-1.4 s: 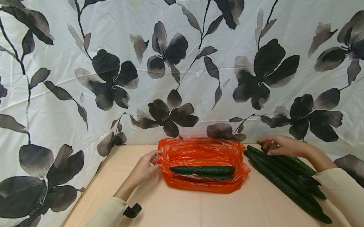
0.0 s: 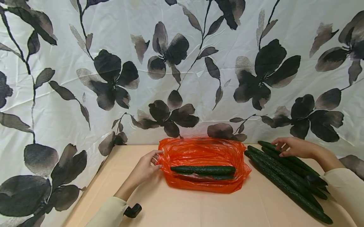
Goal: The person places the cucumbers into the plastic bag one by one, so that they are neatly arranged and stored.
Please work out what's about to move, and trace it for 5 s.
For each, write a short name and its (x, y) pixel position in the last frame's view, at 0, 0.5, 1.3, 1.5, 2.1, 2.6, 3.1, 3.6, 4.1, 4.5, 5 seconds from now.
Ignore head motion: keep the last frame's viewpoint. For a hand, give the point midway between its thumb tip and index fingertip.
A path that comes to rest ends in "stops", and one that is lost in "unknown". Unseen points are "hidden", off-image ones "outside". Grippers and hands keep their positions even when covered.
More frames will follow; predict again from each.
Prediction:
curved dark green cucumber: (293, 159) (293, 159) (293, 159) (293, 158) (291, 157) (294, 156) (299, 161) (295, 161) (280, 158) (266, 151) (253, 147)
right hand: (275, 151) (284, 155) (290, 158) unknown

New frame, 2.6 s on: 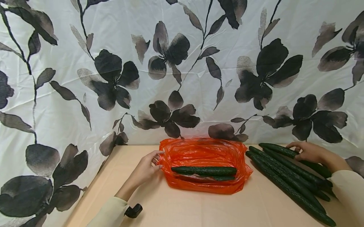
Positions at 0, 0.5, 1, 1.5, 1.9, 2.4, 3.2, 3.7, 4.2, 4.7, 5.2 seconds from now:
curved dark green cucumber: (296, 156) (301, 161) (298, 160) (283, 156) (268, 150) (254, 146) (232, 144) (219, 144) (208, 143) (205, 149) (206, 154)
right hand: (292, 154) (297, 159) (291, 160) (276, 155) (262, 151) (247, 147) (226, 146) (214, 148) (205, 147) (203, 152) (203, 156)

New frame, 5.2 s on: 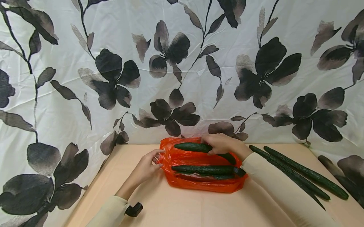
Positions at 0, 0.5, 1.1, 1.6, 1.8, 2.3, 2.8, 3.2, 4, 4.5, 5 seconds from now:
curved dark green cucumber: (207, 149) (205, 150) (204, 155) (204, 161) stops
right hand: (204, 151) (203, 154) (200, 158) (199, 162) (200, 162) (202, 163) (210, 158) (218, 154) (240, 151) (255, 152) (265, 153)

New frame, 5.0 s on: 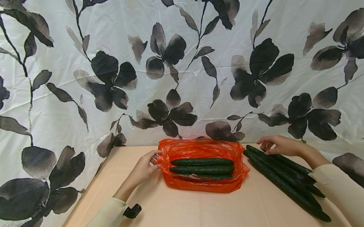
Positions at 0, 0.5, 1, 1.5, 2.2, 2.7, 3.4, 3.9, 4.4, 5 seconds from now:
slender dark green cucumber: (301, 169) (301, 169) (301, 169) (301, 169) (301, 169) (299, 166) (298, 161) (298, 160) (290, 156) (280, 153)
right hand: (261, 150) (269, 150) (273, 150) (277, 152) (282, 158) (284, 159) (283, 155) (282, 151) (275, 149) (266, 147)

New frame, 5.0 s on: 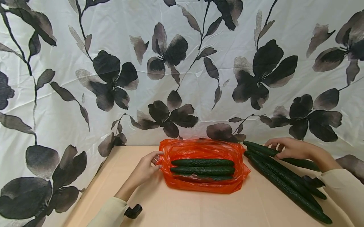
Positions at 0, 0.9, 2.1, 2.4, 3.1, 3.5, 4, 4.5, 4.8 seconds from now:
slender dark green cucumber: (281, 156) (264, 154) (240, 148) (234, 148) (220, 149) (212, 149) (206, 149) (204, 150) (203, 152)
right hand: (269, 152) (253, 148) (230, 149) (224, 149) (211, 149) (204, 150) (197, 149) (196, 150) (196, 152)

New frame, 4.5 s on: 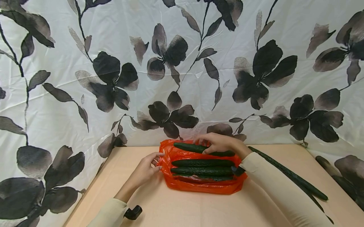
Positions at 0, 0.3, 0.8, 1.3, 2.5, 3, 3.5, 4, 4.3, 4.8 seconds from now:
slender dark green cucumber: (205, 150) (204, 152) (203, 154) (202, 158) stops
right hand: (197, 150) (196, 152) (194, 155) (194, 156) (216, 151) (227, 152) (239, 153) (252, 156) (259, 158) (270, 162)

